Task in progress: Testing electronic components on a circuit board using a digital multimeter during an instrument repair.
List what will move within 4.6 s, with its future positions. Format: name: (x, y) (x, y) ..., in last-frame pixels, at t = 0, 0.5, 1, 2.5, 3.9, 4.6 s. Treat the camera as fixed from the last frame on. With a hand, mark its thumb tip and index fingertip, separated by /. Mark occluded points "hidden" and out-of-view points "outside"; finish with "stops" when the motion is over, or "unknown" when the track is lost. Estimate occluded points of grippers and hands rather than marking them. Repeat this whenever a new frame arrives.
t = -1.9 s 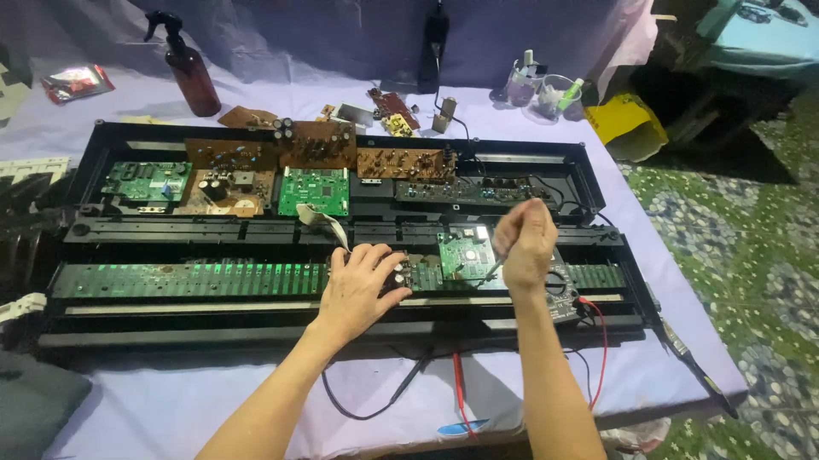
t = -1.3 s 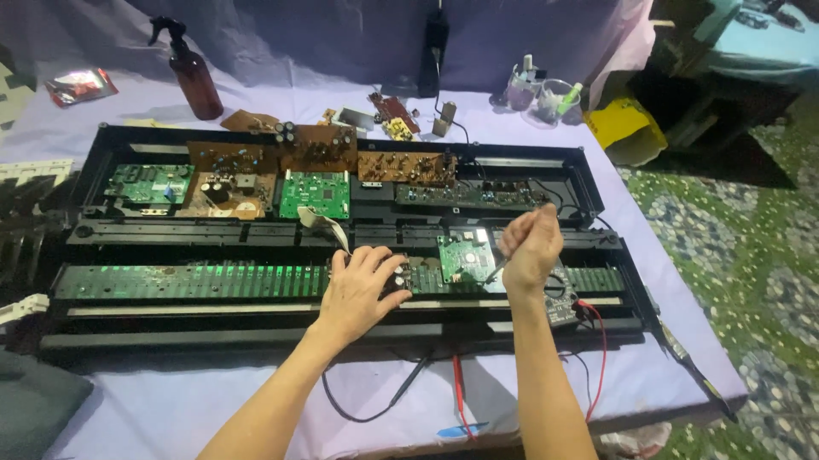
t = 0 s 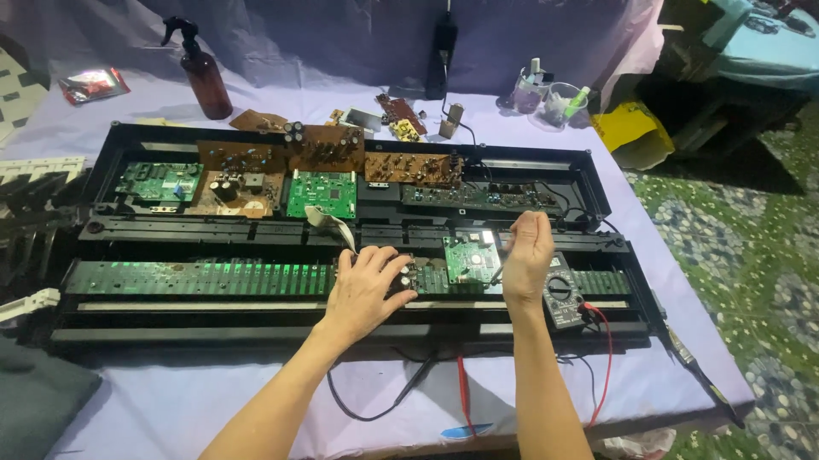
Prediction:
right hand: (532, 214)/(511, 231) (537, 217)/(515, 232) (510, 216)/(492, 223) (512, 237)/(512, 233) (506, 242)/(503, 230) (496, 242)/(492, 232)

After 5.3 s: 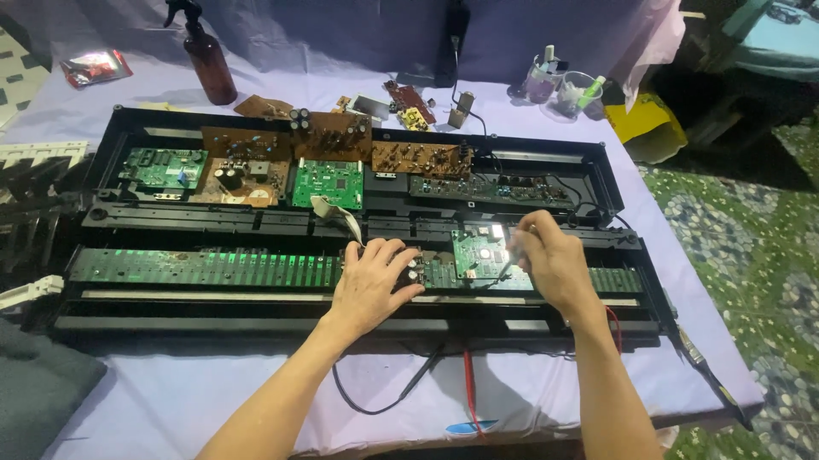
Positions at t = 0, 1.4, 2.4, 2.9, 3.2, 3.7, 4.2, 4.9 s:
thin metal screwdriver: (514, 256) (516, 257) (519, 262) (521, 260) (503, 227) (454, 231) (446, 233) (445, 234)
right hand: (521, 232)/(510, 235) (522, 235)/(514, 234) (528, 238)/(520, 244) (534, 237)/(525, 238) (509, 202)/(499, 196) (482, 173)/(472, 204) (463, 179)/(455, 206) (453, 187)/(440, 204)

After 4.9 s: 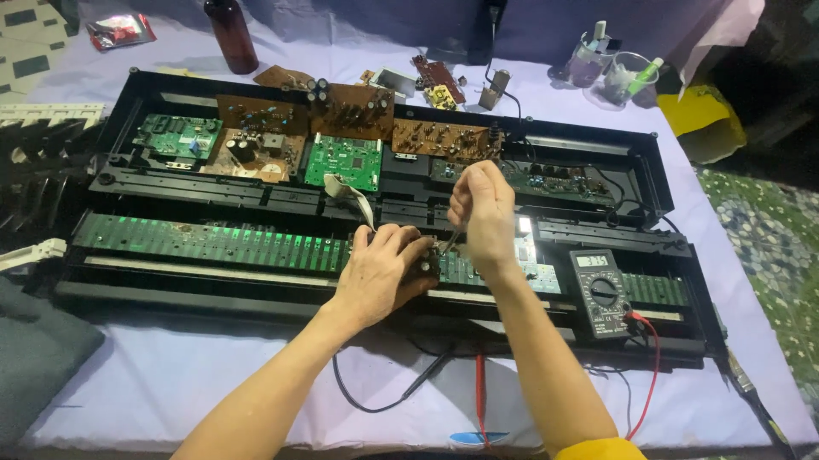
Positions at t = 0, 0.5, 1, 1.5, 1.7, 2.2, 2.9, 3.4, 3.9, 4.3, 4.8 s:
thin metal screwdriver: (463, 224) (457, 224) (462, 225) (459, 221) (455, 225) (452, 225) (447, 228) (456, 224) stops
right hand: (476, 171)/(460, 189) (458, 164)/(438, 187) (482, 161)/(455, 196) (465, 160)/(448, 202) (444, 172)/(449, 194) (442, 206)/(439, 198) (447, 172)/(434, 218) (481, 159)/(452, 208) (477, 175)/(442, 210) (460, 210)/(433, 197) (456, 202)/(446, 188)

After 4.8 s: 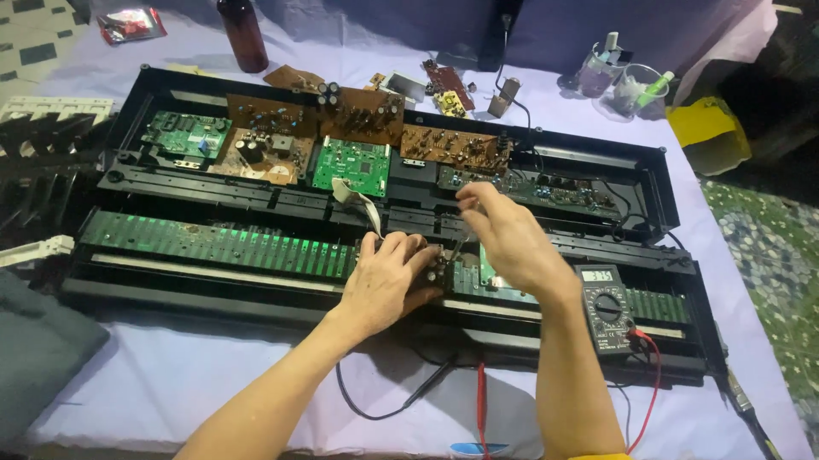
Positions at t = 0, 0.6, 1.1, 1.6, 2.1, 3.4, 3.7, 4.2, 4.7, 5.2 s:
thin metal screwdriver: (465, 234) (459, 238) (462, 233) (466, 233) (464, 235) (520, 265) (515, 265) (517, 264) (502, 270) (498, 270)
left hand: (432, 291)/(434, 253) (434, 293)/(434, 252) (433, 291)/(433, 254) (435, 288)/(433, 252) (436, 291)/(434, 252) (438, 290)/(437, 251) (443, 283)/(433, 247) (391, 286)/(389, 241) (379, 286)/(384, 243) (379, 288)/(384, 242)
right hand: (466, 214)/(457, 199) (458, 220)/(445, 199) (454, 210)/(455, 192) (464, 212)/(460, 207) (457, 215)/(453, 213) (574, 209)/(552, 243) (566, 215)/(547, 250) (564, 216)/(545, 247) (541, 222)/(514, 252) (527, 223)/(500, 256)

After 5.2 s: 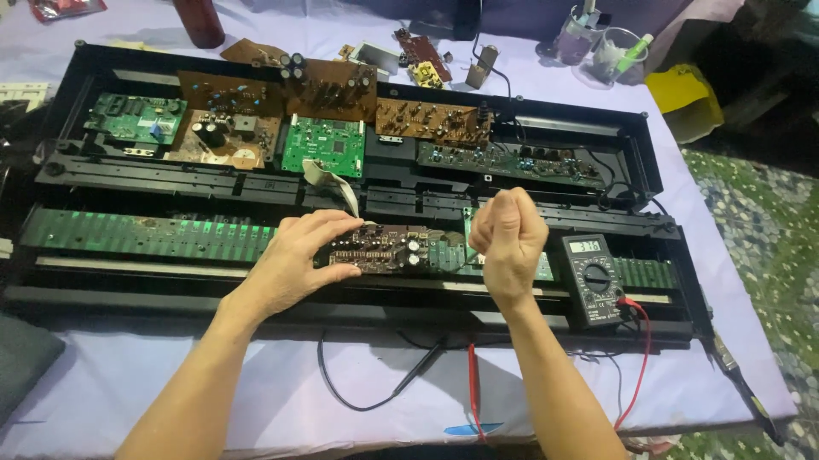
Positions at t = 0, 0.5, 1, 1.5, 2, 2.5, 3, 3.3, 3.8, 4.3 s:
right hand: (512, 194)/(486, 231) (513, 182)/(490, 218) (516, 177)/(499, 218) (513, 192)/(489, 230) (513, 194)/(488, 213) (517, 186)/(488, 211) (512, 196)/(481, 214) (520, 196)/(499, 197) (533, 187)/(506, 206) (545, 189)/(499, 203)

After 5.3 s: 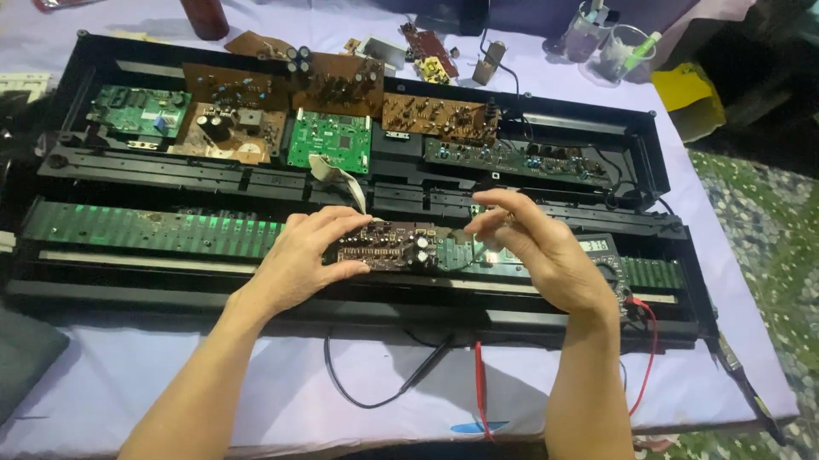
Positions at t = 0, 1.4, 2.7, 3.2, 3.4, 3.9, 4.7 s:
thin metal screwdriver: (490, 241) (492, 237) (498, 244) (501, 242) (501, 243) (498, 236) (538, 222)
right hand: (499, 229)/(474, 196) (493, 222)/(490, 202) (507, 234)/(491, 221) (508, 220)/(503, 213) (512, 230)/(496, 213) (502, 212)/(494, 213) (587, 189)/(572, 186)

